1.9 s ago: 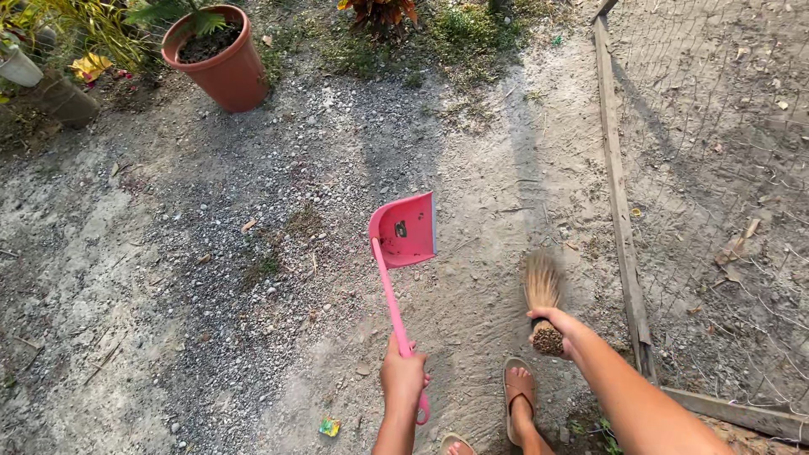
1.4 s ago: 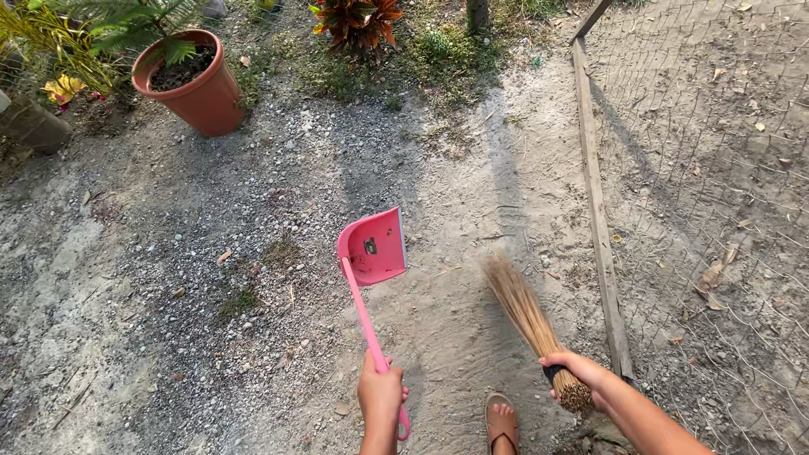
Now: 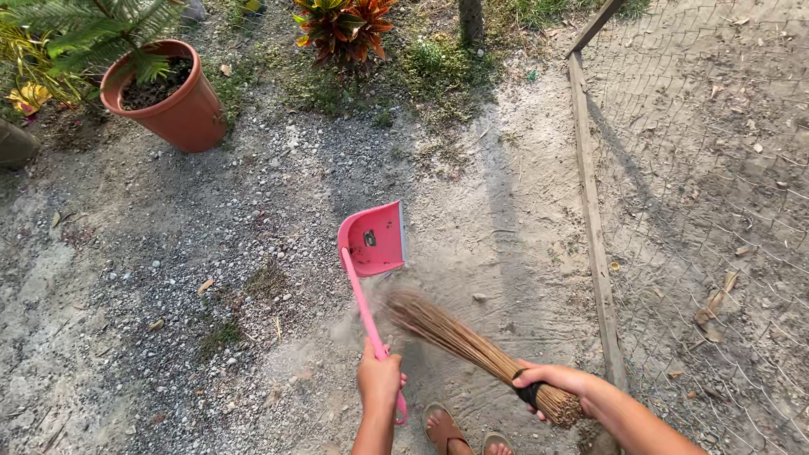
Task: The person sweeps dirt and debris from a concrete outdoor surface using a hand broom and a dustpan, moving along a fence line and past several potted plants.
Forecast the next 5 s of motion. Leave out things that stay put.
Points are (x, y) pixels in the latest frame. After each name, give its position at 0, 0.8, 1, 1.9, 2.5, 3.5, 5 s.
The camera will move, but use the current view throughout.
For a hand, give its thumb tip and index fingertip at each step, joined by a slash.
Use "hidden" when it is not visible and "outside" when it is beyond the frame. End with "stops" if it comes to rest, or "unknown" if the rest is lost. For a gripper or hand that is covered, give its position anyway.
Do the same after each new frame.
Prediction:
pink long-handled dustpan: (368, 244) (328, 228) (334, 214) (415, 161) (396, 150) (364, 132) (354, 73)
brown stick hand broom: (478, 353) (426, 328) (430, 278) (572, 214) (573, 174) (496, 163) (451, 134)
left hand: (395, 356)/(381, 340) (366, 340)/(353, 328) (376, 327)/(364, 317) (456, 257)/(438, 247) (443, 247)/(424, 237) (396, 216)/(371, 207) (411, 138)/(387, 140)
right hand: (517, 383)/(508, 371) (450, 346)/(449, 341) (432, 315)/(435, 302) (555, 219)/(558, 227) (563, 187)/(567, 198) (499, 179)/(503, 183) (457, 151)/(461, 158)

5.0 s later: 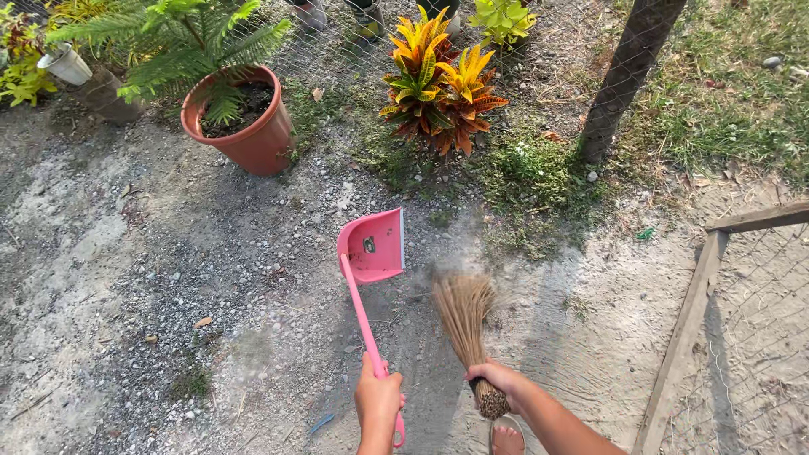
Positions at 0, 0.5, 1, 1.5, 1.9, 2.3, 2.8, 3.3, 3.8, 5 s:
pink long-handled dustpan: (369, 250) (355, 240) (324, 199) (303, 205) (279, 212) (281, 214) (270, 218) (242, 283) (197, 369) outside
brown stick hand broom: (471, 339) (552, 259) (453, 297) (443, 254) (450, 237) (452, 232) (428, 209) (438, 218) (331, 340) outside
left hand: (396, 374)/(371, 353) (385, 352)/(364, 334) (354, 314)/(338, 297) (345, 318)/(321, 302) (348, 310)/(331, 302) (357, 309)/(321, 303) (356, 311)/(320, 308) (347, 362)/(308, 365) (322, 428)/(281, 437) outside
right hand: (466, 372)/(471, 376) (559, 283)/(566, 291) (500, 316)/(499, 296) (454, 273)/(452, 268) (484, 249)/(482, 239) (507, 240)/(490, 219) (437, 231)/(437, 225) (450, 240)/(452, 236) (355, 328)/(365, 331) (246, 448)/outside

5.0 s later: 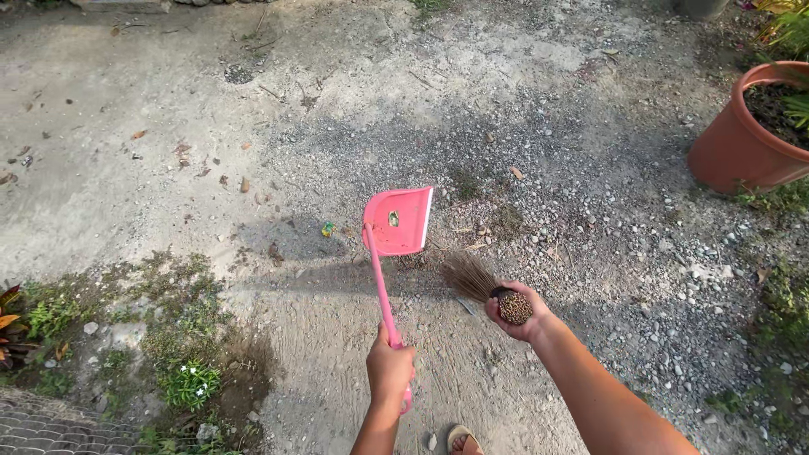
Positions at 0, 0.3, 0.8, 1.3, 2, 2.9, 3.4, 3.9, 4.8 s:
pink long-handled dustpan: (394, 225) (370, 228) (391, 216) (474, 190) (522, 170) (552, 142) (601, 123) (695, 132) outside
brown stick hand broom: (485, 287) (495, 307) (526, 282) (602, 303) (711, 289) (726, 273) (655, 251) outside outside
left hand: (411, 349)/(391, 319) (393, 348)/(370, 321) (411, 331)/(392, 303) (485, 309)/(457, 281) (540, 291)/(517, 273) (560, 260)/(530, 234) (595, 234)/(564, 208) (687, 245)/(665, 227) outside/(780, 209)
right hand: (507, 282)/(497, 295) (505, 299)/(498, 315) (549, 307)/(543, 319) (583, 297)/(581, 306) (675, 291)/(671, 299) (691, 271)/(687, 277) (694, 292)/(691, 285) outside/(806, 312) outside

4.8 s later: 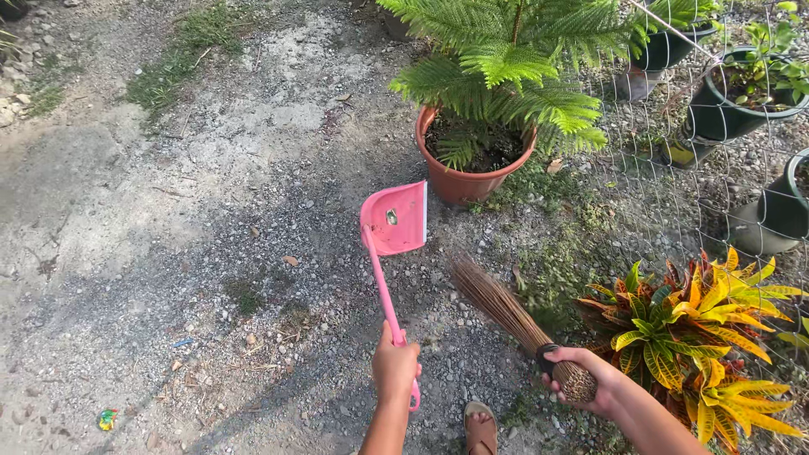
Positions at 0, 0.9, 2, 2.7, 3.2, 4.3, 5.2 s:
pink long-handled dustpan: (392, 224) (341, 227) (206, 243) (190, 233) (181, 214) (89, 283) (31, 303)
brown stick hand broom: (521, 326) (526, 291) (332, 285) (352, 249) (379, 205) (207, 237) (159, 235)
left hand: (414, 348)/(393, 319) (390, 350)/(355, 329) (277, 332)/(261, 322) (263, 317)/(244, 310) (274, 280)/(241, 285) (209, 304)/(184, 317) (167, 306)/(141, 333)
right hand: (549, 357)/(547, 357) (512, 306)/(512, 311) (344, 291)/(350, 298) (352, 262)/(359, 266) (380, 218)/(386, 223) (218, 222)/(227, 234) (183, 226)/(193, 232)

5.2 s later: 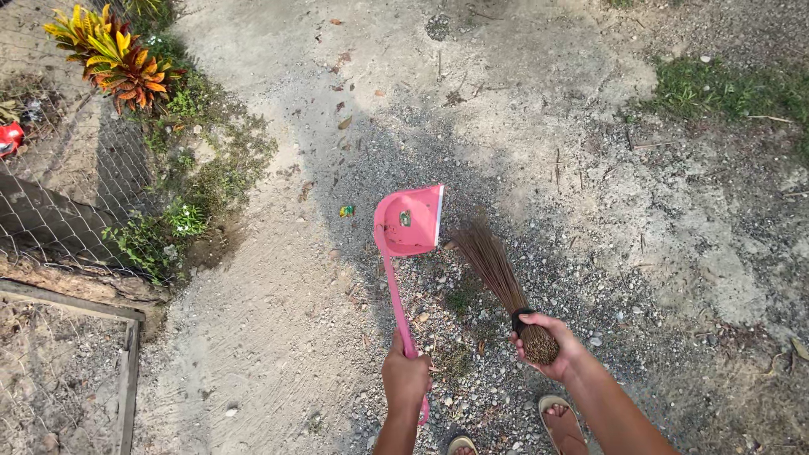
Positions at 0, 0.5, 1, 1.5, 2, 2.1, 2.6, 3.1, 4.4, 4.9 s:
pink long-handled dustpan: (406, 225) (387, 235) (376, 283) (363, 307) (370, 335) (374, 344) (375, 390) (380, 375) (343, 295) (306, 256)
brown stick hand broom: (506, 287) (510, 266) (521, 330) (515, 319) (513, 314) (521, 345) (521, 338) (550, 359) (470, 366) (475, 246)
left hand: (425, 364)/(396, 330) (457, 357)/(410, 342) (471, 385)/(427, 380) (465, 405)/(418, 399) (477, 448)/(427, 435) outside/(435, 440) outside outside (441, 389)/(417, 395) (402, 349)/(395, 365)
right hand: (523, 318)/(519, 322) (532, 269)/(525, 275) (545, 314)/(549, 318) (550, 319)/(550, 321) (545, 344)/(540, 333) (557, 363)/(557, 359) (538, 373)/(539, 365) (572, 342)/(587, 348) (484, 353)/(494, 367) (485, 265)/(494, 280)

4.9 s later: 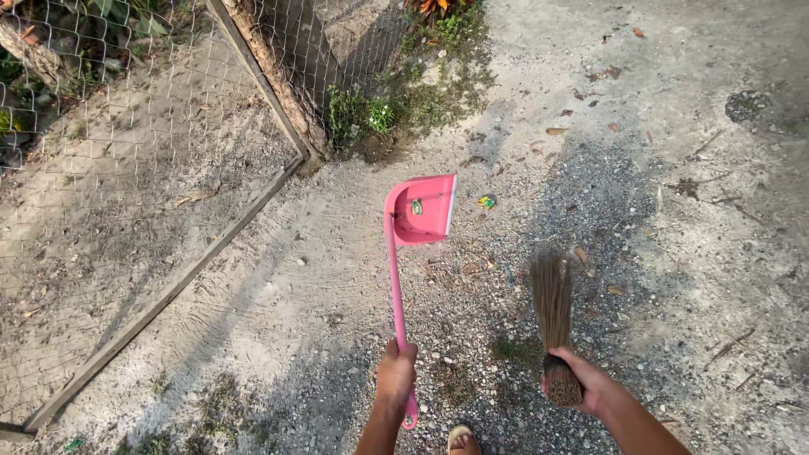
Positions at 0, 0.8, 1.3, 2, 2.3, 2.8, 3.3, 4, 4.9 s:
pink long-handled dustpan: (417, 214) (411, 182) (417, 159) (443, 107) (441, 109) (479, 96) (536, 73) (616, 61) (637, 80)
brown stick hand broom: (555, 329) (522, 282) (454, 281) (456, 243) (558, 179) (562, 216) (574, 242) (598, 243) (594, 209)
left hand: (417, 341)/(404, 345) (408, 312)/(391, 309) (410, 283)/(396, 280) (441, 224)/(423, 225) (440, 225)/(425, 227) (469, 203)/(451, 207) (507, 170)/(493, 178) (523, 151)/(512, 154) (526, 160)/(523, 156)
right hand: (547, 352)/(543, 370) (504, 310)/(509, 319) (469, 279)/(473, 299) (466, 236)/(470, 255) (546, 192)/(545, 204) (576, 216)/(574, 235) (588, 243)/(589, 256) (593, 249)/(590, 266) (584, 225)/(577, 235)

